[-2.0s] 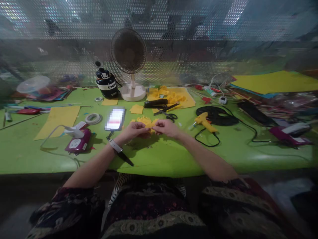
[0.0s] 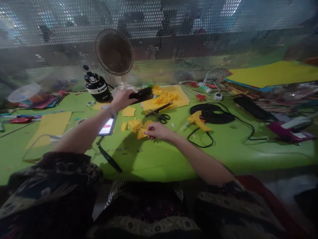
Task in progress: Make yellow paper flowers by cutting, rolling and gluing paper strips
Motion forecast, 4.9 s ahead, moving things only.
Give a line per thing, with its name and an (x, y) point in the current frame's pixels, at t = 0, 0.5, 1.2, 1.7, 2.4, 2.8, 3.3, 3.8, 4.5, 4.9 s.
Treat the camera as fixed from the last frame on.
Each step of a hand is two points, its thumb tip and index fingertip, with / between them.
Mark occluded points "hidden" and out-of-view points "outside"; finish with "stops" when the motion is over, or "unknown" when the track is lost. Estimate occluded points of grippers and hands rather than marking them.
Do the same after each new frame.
black stapler: (141, 96) (119, 130) (127, 134) (131, 135) (128, 137) (130, 137) (130, 137) (130, 137) (130, 137) (133, 137)
left hand: (136, 100)/(135, 97) (114, 136)/(114, 131) (123, 139)/(122, 134) (126, 140)/(127, 136) (133, 151)/(134, 142) (139, 151)/(138, 140) (139, 151)/(137, 141) (139, 151)/(137, 140) (131, 125)/(130, 127) (141, 120)/(140, 122)

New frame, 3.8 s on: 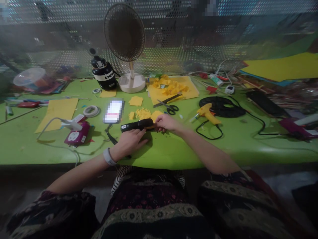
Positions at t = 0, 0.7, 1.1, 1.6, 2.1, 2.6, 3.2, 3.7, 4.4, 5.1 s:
left hand: (147, 139)/(145, 130) (141, 114)/(139, 116) (150, 109)/(148, 111) (149, 112)/(150, 114) (149, 111)/(149, 112) (149, 112)/(149, 115) (148, 112)/(149, 117) stops

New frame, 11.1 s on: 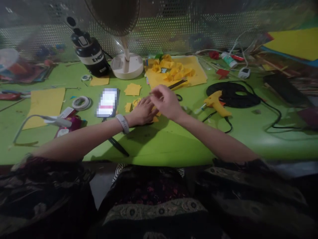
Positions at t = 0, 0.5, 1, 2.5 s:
right hand: (151, 97)/(149, 95) (158, 118)/(159, 119) stops

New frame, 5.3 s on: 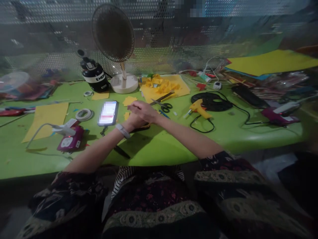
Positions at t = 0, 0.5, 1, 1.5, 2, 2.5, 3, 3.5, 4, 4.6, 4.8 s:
black stapler: (140, 125) (137, 124) (137, 124) (135, 121) (133, 101) (153, 88) (151, 94) stops
small stack of yellow paper squares: (147, 126) (148, 124) (149, 124) (149, 123) (162, 96) (170, 88) (163, 94) (144, 116) stops
left hand: (144, 109)/(147, 113) (142, 126)/(140, 124) (143, 126)/(139, 125) (142, 124)/(138, 124) (141, 104)/(135, 102) (155, 90)/(152, 88) (153, 83)/(155, 85) (142, 113)/(142, 117) (143, 115)/(143, 120) stops
right hand: (128, 106)/(132, 112) (151, 122)/(153, 123) (151, 123)/(153, 124) (152, 123)/(154, 123) (164, 97)/(167, 101) (172, 93)/(173, 99) (165, 96)/(167, 102) (146, 116)/(148, 121) stops

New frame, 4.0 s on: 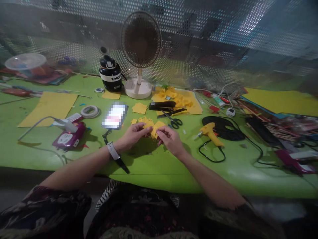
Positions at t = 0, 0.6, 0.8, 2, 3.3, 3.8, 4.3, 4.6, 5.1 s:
left hand: (152, 129)/(150, 133) (153, 128)/(151, 133) (152, 129)/(150, 133) (152, 130)/(150, 134) (152, 130)/(151, 133) (155, 134)/(156, 127) (156, 139)/(159, 131) (156, 139)/(157, 132) (157, 141)/(157, 126)
right hand: (155, 132)/(156, 134) (156, 130)/(156, 134) (155, 131)/(155, 134) (155, 130)/(156, 136) (153, 137)/(154, 134) (154, 137)/(155, 134) (155, 139)/(155, 134) (155, 137)/(154, 135) (151, 135)/(155, 139)

